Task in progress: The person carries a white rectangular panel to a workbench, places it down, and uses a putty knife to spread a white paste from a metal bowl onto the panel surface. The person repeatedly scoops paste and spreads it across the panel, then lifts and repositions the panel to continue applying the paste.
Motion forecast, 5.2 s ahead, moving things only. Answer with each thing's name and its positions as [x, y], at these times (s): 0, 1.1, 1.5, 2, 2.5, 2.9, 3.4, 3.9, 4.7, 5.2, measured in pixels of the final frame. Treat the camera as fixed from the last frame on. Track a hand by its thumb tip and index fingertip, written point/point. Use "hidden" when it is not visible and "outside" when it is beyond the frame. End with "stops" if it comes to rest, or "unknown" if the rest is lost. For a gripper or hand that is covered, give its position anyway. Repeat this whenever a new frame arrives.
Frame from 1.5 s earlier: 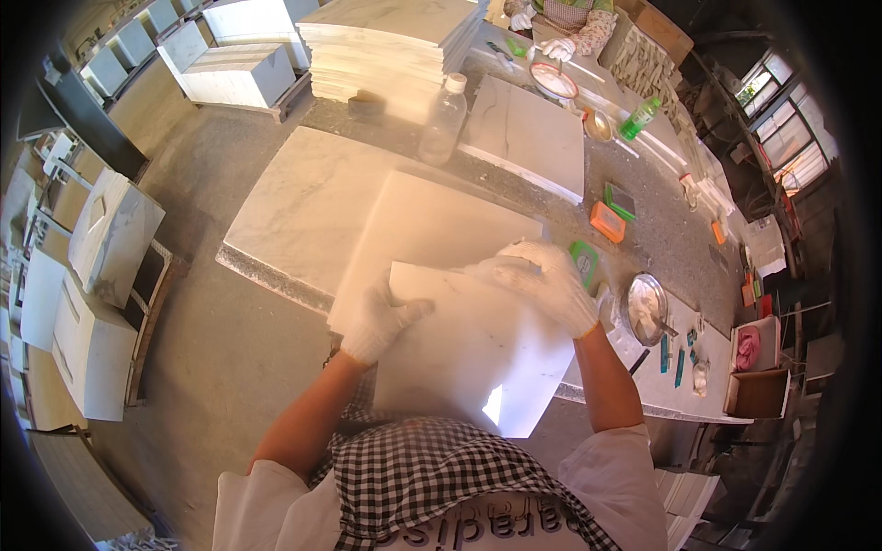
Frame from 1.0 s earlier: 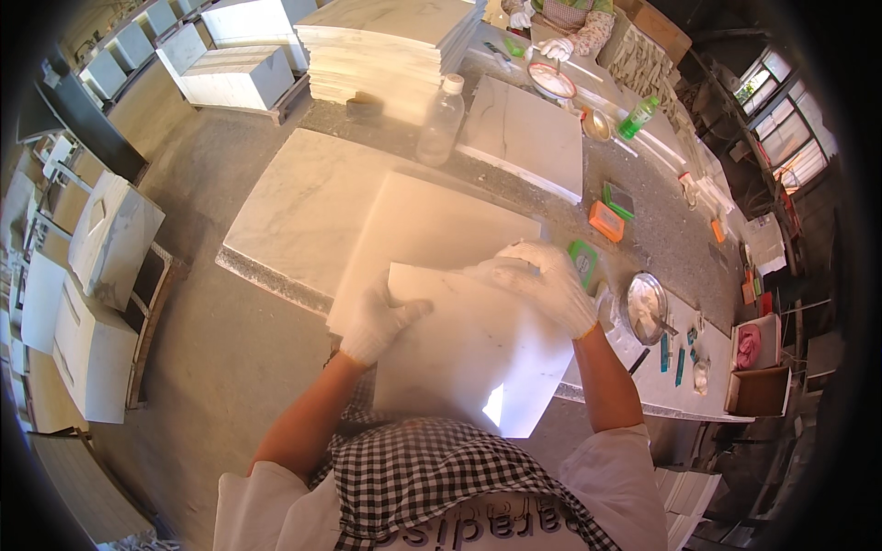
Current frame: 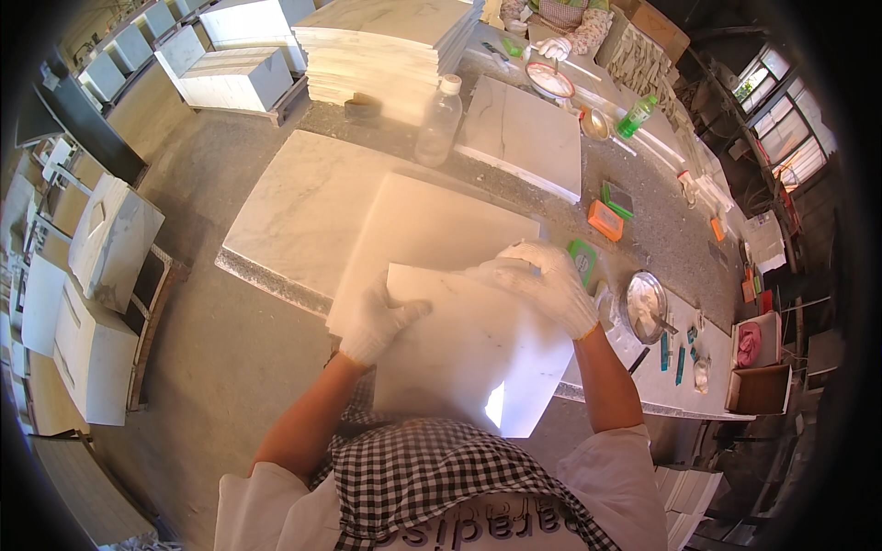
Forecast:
small white squeeze bottle: [502, 269] [506, 270] [510, 270] [514, 270] [514, 270] [517, 272] [508, 269] [492, 269] [561, 251] [649, 277]
left hand: [427, 302]/[415, 273] [427, 303]/[414, 273] [427, 303]/[416, 273] [428, 303]/[415, 273] [427, 303]/[415, 273] [428, 304]/[413, 271] [427, 303]/[416, 273] [428, 303]/[416, 276] [424, 300]/[412, 273] [375, 277]/[380, 265]
right hand: [497, 281]/[500, 266] [505, 281]/[507, 267] [505, 280]/[508, 266] [510, 280]/[513, 266] [510, 280]/[513, 267] [514, 280]/[515, 266] [509, 277]/[509, 262] [491, 275]/[493, 261] [565, 258]/[561, 246] [633, 270]/[635, 266]

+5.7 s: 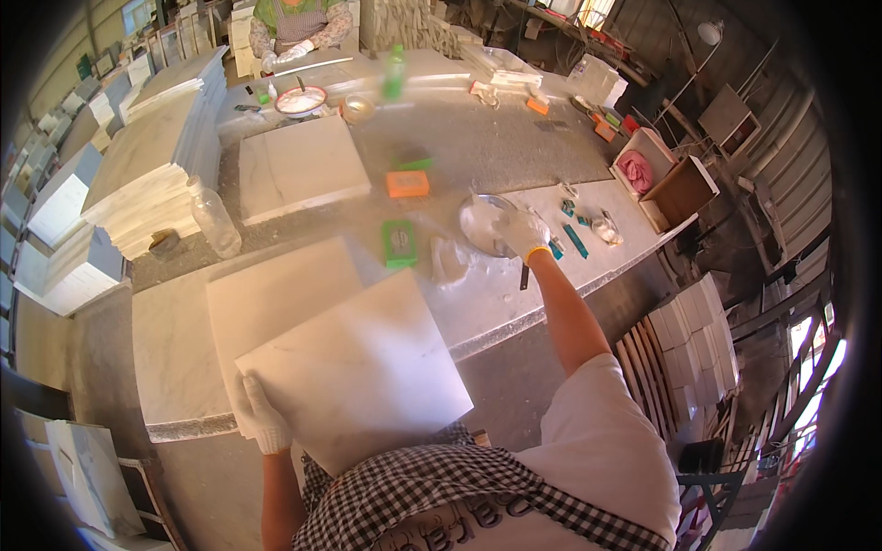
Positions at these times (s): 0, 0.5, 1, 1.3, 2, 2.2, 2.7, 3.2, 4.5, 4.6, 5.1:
flat metal putty knife: [509, 231] [513, 228] [487, 232] [492, 232] [411, 233] [345, 264] [268, 327] [268, 334] [263, 333] [266, 335] [274, 312]
left hand: [244, 377]/[247, 366] [244, 378]/[249, 365] [245, 376]/[250, 365] [252, 375]/[254, 369] [259, 373]/[262, 361] [261, 372]/[265, 360] stops
right hand: [494, 225]/[496, 220] [505, 236]/[509, 239] [498, 235]/[498, 235] [503, 235]/[507, 237] [437, 232]/[428, 237] [377, 261]/[370, 261] [299, 310]/[300, 312] [299, 319]/[297, 319] [297, 317]/[292, 311] [299, 317]/[295, 310] [308, 292]/[305, 293]

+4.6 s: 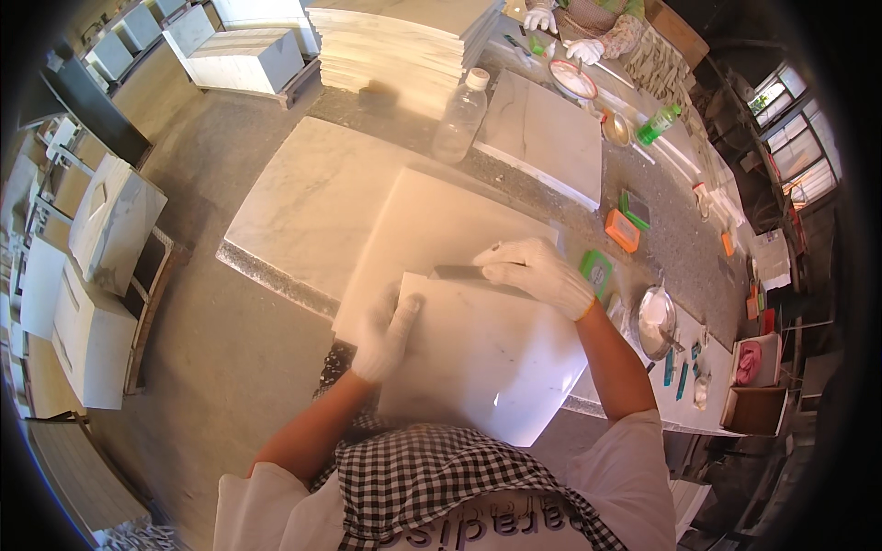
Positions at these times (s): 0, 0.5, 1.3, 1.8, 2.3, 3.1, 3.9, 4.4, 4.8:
small white squeeze bottle: [656, 304] [656, 304] [656, 304] [656, 304] [656, 304] [656, 304] [659, 305] [539, 264] [479, 276]
flat metal putty knife: [462, 273] [491, 262] [648, 316] [527, 269] [446, 274] [649, 326] [661, 338] [670, 348] [670, 348]
left hand: [415, 296]/[417, 283] [414, 294]/[417, 283] [398, 289]/[402, 283] [414, 290]/[412, 278] [429, 298]/[422, 283] [405, 289]/[401, 284] [413, 294]/[404, 281] [425, 293]/[418, 282] [428, 296]/[419, 282]
right hand: [488, 275]/[483, 263] [518, 263]/[508, 258] [652, 328]/[642, 332] [553, 274]/[545, 269] [480, 263]/[475, 257] [654, 331]/[650, 332] [641, 305]/[656, 297] [545, 267]/[542, 254] [489, 275]/[490, 265]

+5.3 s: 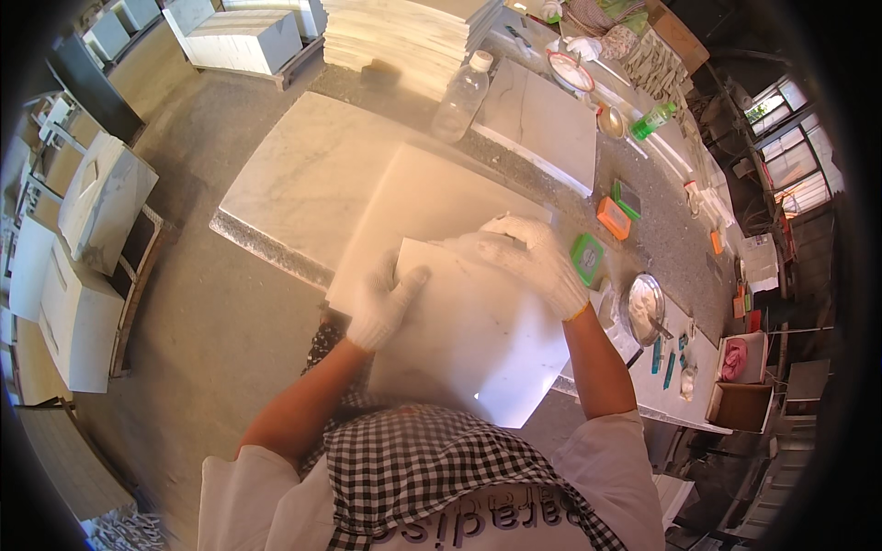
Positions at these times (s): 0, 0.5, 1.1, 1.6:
small white squeeze bottle: [475, 248] [476, 248] [477, 246] [582, 227]
right hand: [483, 248]/[482, 241] [484, 249]/[483, 240] [482, 249]/[483, 241] [594, 232]/[583, 221]

